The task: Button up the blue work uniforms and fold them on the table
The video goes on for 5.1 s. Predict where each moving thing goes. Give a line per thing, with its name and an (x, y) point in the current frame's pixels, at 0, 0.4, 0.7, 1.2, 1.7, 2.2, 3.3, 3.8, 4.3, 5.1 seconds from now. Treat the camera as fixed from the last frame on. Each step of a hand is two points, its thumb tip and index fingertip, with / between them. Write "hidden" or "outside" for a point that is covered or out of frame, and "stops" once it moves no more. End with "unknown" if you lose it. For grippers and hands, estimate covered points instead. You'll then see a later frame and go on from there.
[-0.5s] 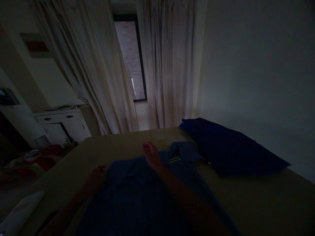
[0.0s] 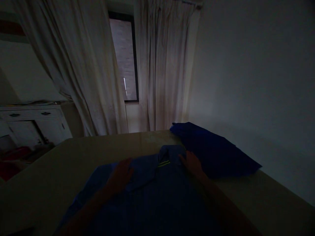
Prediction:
light blue work shirt with reflective stripes: (145, 197) (137, 186) (136, 187) (137, 186) (134, 188) (133, 189) (134, 193) (132, 189) (131, 196) (137, 200)
left hand: (132, 167)/(133, 160) (161, 160)/(162, 154) (159, 162)/(161, 155) (159, 162)/(163, 154) (167, 166)/(172, 162) (172, 169)/(169, 159) (173, 170)/(167, 159) unknown

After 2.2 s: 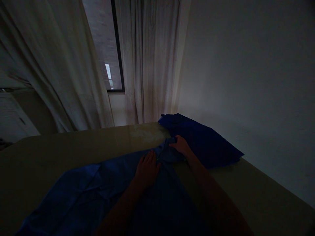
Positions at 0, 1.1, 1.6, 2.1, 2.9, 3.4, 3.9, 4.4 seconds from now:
light blue work shirt with reflective stripes: (116, 190) (116, 195) (108, 199) (111, 201) (120, 202) (134, 200) (136, 210) (133, 228)
right hand: (170, 145)/(173, 137) (173, 131)/(173, 133) (149, 154)/(147, 150) (160, 182)/(158, 162) (153, 155)/(157, 156) (169, 163)/(169, 152) (223, 229)/(211, 204) (223, 179)/(209, 164)

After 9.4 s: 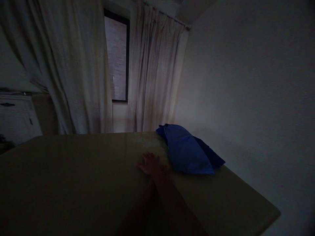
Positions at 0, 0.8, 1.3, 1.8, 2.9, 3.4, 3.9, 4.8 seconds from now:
light blue work shirt with reflective stripes: (186, 152) (186, 152) (186, 152) (189, 151) (158, 147) (118, 160) (75, 174) (74, 168)
royal blue work shirt with reflective stripes: (212, 156) (212, 156) (212, 156) (212, 156) (212, 156) (194, 149) (193, 148) (180, 151)
right hand: (136, 163)/(142, 154) (140, 162)/(143, 155) (149, 168)/(149, 161) (176, 155)/(175, 156) (162, 159)/(158, 153) (178, 158)/(178, 157) (184, 155)/(182, 155) (151, 170)/(147, 173)

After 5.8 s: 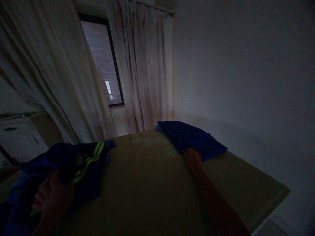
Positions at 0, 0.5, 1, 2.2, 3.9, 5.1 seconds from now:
royal blue work shirt with reflective stripes: (82, 186) (38, 206) stops
royal blue work shirt with reflective stripes: (192, 139) (191, 139) (190, 139) (55, 150) (21, 173) (21, 173)
light blue work shirt with reflective stripes: (159, 128) (159, 128) (159, 128) (159, 128) hidden (68, 159)
navy work uniform with reflective stripes: hidden hidden hidden hidden (187, 134) (186, 150)
right hand: (185, 151)/(186, 152) (186, 150)/(186, 151) (188, 148)/(187, 149) (188, 148)/(193, 142) (191, 146)/(196, 141) (178, 160)/(178, 162)

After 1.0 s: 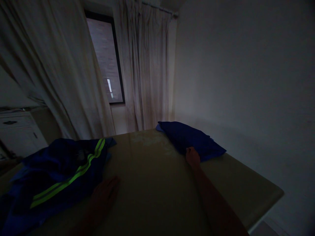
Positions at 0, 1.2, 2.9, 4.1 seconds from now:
royal blue work shirt with reflective stripes: (191, 140) (58, 144) (24, 166) (24, 166)
light blue work shirt with reflective stripes: (159, 128) (159, 128) hidden (71, 154)
navy work uniform with reflective stripes: hidden hidden (187, 135) (186, 151)
left hand: (115, 189)/(119, 179) (79, 143)/(82, 137) unknown
right hand: (188, 148)/(187, 149) (188, 149)/(192, 143) (190, 147)/(196, 142) (178, 160)/(177, 161)

